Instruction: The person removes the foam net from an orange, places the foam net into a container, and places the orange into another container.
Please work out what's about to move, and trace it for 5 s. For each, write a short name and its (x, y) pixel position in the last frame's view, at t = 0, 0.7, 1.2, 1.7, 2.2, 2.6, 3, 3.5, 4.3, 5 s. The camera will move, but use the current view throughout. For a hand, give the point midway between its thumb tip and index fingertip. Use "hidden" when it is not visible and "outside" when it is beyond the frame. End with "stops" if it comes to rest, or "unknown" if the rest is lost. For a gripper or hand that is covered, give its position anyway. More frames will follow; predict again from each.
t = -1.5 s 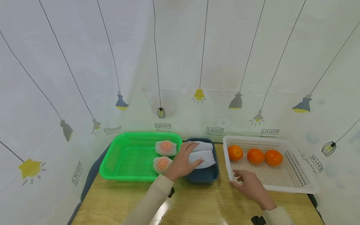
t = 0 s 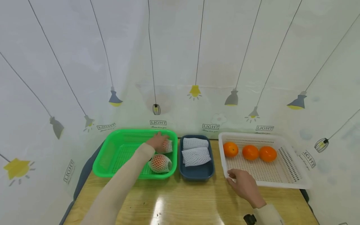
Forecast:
orange: (165, 146) (164, 146) (163, 141) (165, 140) (174, 143) (182, 151) (190, 165) (195, 180) (197, 196) (196, 199)
white foam net: (167, 146) (165, 146) (165, 141) (167, 140) (174, 143) (182, 152) (190, 166) (195, 181) (197, 198) (196, 197)
left hand: (170, 143) (166, 143) (165, 139) (168, 137) (175, 139) (182, 147) (189, 159) (193, 173) (196, 189) (195, 190)
right hand: (225, 174) (225, 174) (225, 173) (225, 174) (225, 174) (225, 174) (225, 172) (210, 176) (197, 187) (196, 189)

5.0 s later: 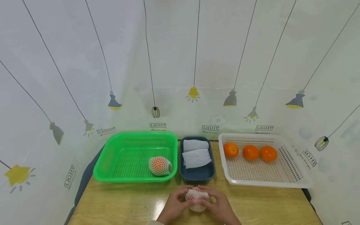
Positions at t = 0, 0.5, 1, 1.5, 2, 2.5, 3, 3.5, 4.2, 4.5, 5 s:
white foam net: (197, 199) (197, 198) (198, 198) (198, 198) (198, 198) (198, 198) (196, 195) (193, 180) (195, 158) (196, 160) (197, 167)
left hand: (196, 192) (195, 188) (197, 192) (197, 192) (196, 190) (195, 189) (193, 186) (191, 173) (192, 154) (196, 155) (197, 162)

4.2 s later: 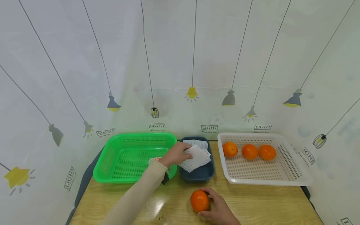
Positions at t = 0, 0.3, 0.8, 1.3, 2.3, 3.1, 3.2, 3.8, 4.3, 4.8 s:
orange: (200, 201) (200, 201) (199, 200) (200, 200) (210, 190) (244, 162) (248, 160) (266, 154) (275, 160) (275, 165)
white foam net: (195, 158) (195, 160) (197, 167) (198, 167) (194, 168) stops
left hand: (192, 154) (196, 155) (196, 161) (198, 159) (206, 156) (228, 173) (229, 175) stops
right hand: (198, 196) (198, 196) (198, 196) (199, 196) (208, 185) (241, 159) (245, 157) (262, 150) (273, 155) (271, 162)

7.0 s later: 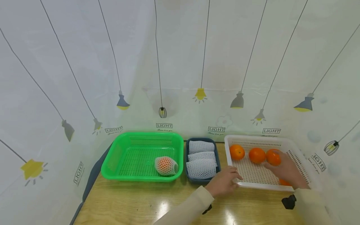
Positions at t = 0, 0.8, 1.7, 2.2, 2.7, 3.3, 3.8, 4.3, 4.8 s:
orange: (165, 166) (165, 166) (165, 166) (167, 166) (167, 167) (167, 163) (170, 157) (177, 159) (186, 168)
white foam net: (167, 166) (167, 166) (167, 166) (169, 167) (169, 168) (169, 163) (172, 157) (178, 159) (186, 169)
left hand: (238, 179) (218, 156) (185, 147) (174, 162) (173, 164) (172, 160) (175, 153) (180, 154) (188, 161)
right hand: (260, 155) (236, 168) (234, 179) stops

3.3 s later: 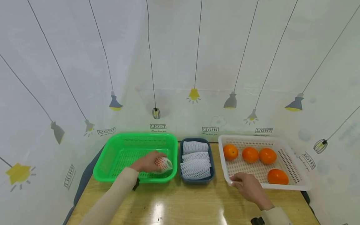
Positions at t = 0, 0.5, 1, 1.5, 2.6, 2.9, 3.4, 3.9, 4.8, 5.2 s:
orange: (161, 164) (164, 158) (171, 160) (180, 169) (195, 196) (196, 200) stops
white foam net: (163, 164) (165, 158) (172, 160) (180, 170) (196, 198) (196, 201) stops
left hand: (166, 161) (169, 154) (174, 154) (182, 162) (195, 188) (196, 191) stops
right hand: (229, 179) (228, 179) (228, 179) (228, 178) (208, 183) (200, 189) (198, 194) stops

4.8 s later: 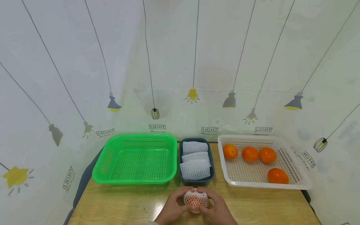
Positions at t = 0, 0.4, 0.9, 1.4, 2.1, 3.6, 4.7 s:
white foam net: (195, 200) (195, 201) (196, 202) (195, 203) (195, 199) (189, 175) (199, 144)
left hand: (195, 194) (195, 194) (193, 191) (197, 196) (195, 193) (187, 170) (195, 140)

